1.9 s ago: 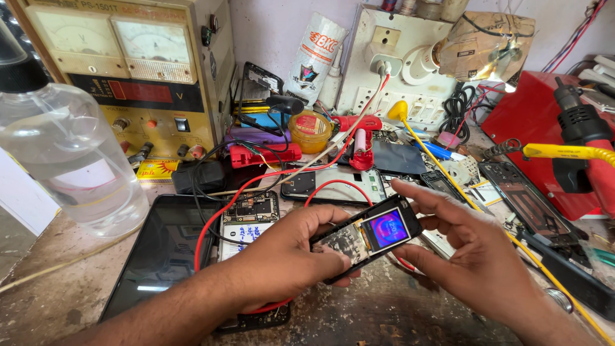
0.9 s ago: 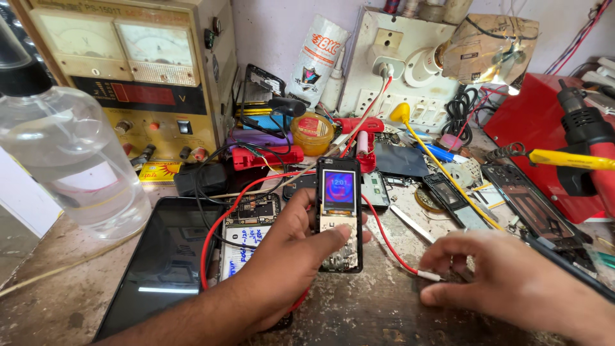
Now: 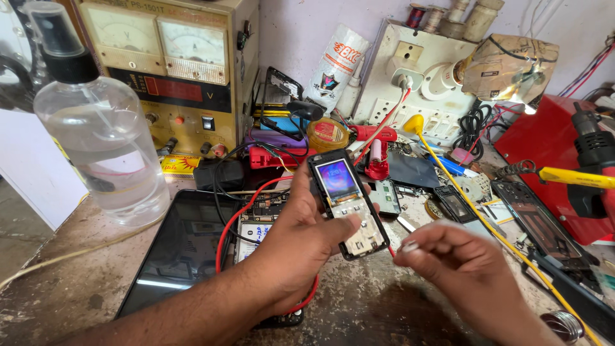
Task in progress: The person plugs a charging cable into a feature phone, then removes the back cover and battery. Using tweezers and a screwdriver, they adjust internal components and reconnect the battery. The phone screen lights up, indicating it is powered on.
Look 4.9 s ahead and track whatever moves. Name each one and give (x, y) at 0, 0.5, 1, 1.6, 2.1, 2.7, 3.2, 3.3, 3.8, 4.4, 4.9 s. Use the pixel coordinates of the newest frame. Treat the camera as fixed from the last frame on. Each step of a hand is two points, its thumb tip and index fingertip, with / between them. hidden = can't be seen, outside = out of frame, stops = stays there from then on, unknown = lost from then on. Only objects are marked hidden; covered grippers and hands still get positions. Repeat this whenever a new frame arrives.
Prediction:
black feature phone with bare keypad: (348, 204) (347, 200) (351, 195) (350, 196) (357, 200) (360, 205) (361, 207) stops
left hand: (359, 220)/(339, 155) (359, 211)/(298, 156) (367, 220)/(304, 144) (367, 218)/(312, 150) (372, 227)/(324, 151) (372, 233)/(328, 153) (372, 238)/(328, 153) (374, 240)/(332, 155) stops
right hand: (413, 256)/(409, 246) (387, 272)/(381, 258) (388, 265)/(380, 261) (390, 261)/(382, 259) (390, 269)/(385, 269) (388, 274)/(383, 273) (383, 280)/(376, 267) (380, 283)/(377, 270) (380, 283)/(377, 271) (379, 285)/(374, 268) (380, 285)/(377, 272)

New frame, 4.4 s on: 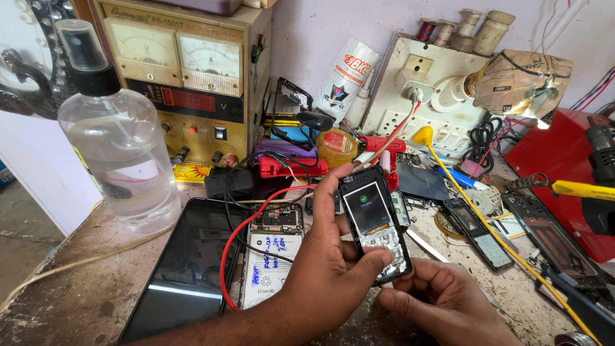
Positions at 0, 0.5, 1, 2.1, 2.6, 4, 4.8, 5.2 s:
black feature phone with bare keypad: (374, 224) (375, 225) (375, 225) (357, 221) (349, 205) (344, 196) (306, 155) (309, 153)
red charging cable: (225, 256) (225, 255) (226, 255) (225, 255) (223, 250) (336, 278) stops
white charger adapter: (417, 92) (417, 92) (417, 92) (417, 92) (417, 92) (380, 131) (421, 159) (421, 159)
black charger adapter: (316, 120) (316, 120) (316, 120) (316, 120) (316, 120) (316, 120) (421, 98) (414, 94)
left hand: (386, 255)/(344, 168) (387, 254)/(346, 168) (386, 255)/(346, 168) (377, 239)/(319, 175) (369, 224)/(310, 166) (353, 217)/(320, 151) (315, 169)/(314, 140) (313, 169)/(315, 138)
right hand: (388, 299)/(382, 281) (389, 299)/(385, 285) (389, 299)/(389, 290) (389, 279)/(405, 271) (389, 276)/(400, 273) (358, 131)/(371, 106) (411, 117)/(430, 93) (403, 113)/(421, 86)

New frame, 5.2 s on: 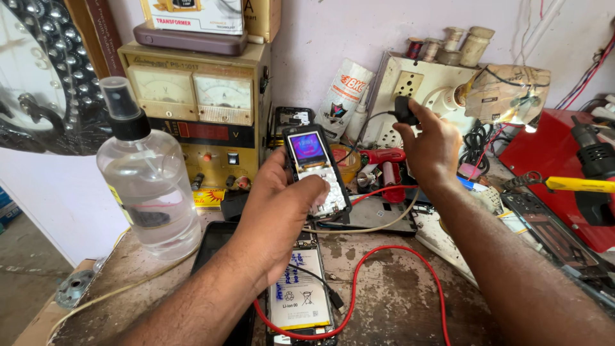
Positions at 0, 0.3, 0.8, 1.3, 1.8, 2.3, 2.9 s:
black feature phone with bare keypad: (317, 173) (305, 160) (328, 178) (292, 152) (338, 196) (341, 195) (348, 209)
black charging cable: (322, 283) (322, 283) (322, 283) (322, 283) (314, 279) (407, 260) (373, 287)
left hand: (322, 187)/(322, 159) (313, 175)/(309, 150) (336, 192)/(333, 161) (302, 167)/(295, 136) (349, 210)/(335, 177) (356, 212)/(343, 178) (359, 210)/(318, 178)
right hand: (397, 127)/(411, 102) (395, 124)/(408, 100) (396, 125)/(410, 101) (381, 131)/(400, 102) (337, 298)/(350, 290) (420, 269)/(398, 254) (391, 263)/(374, 259)

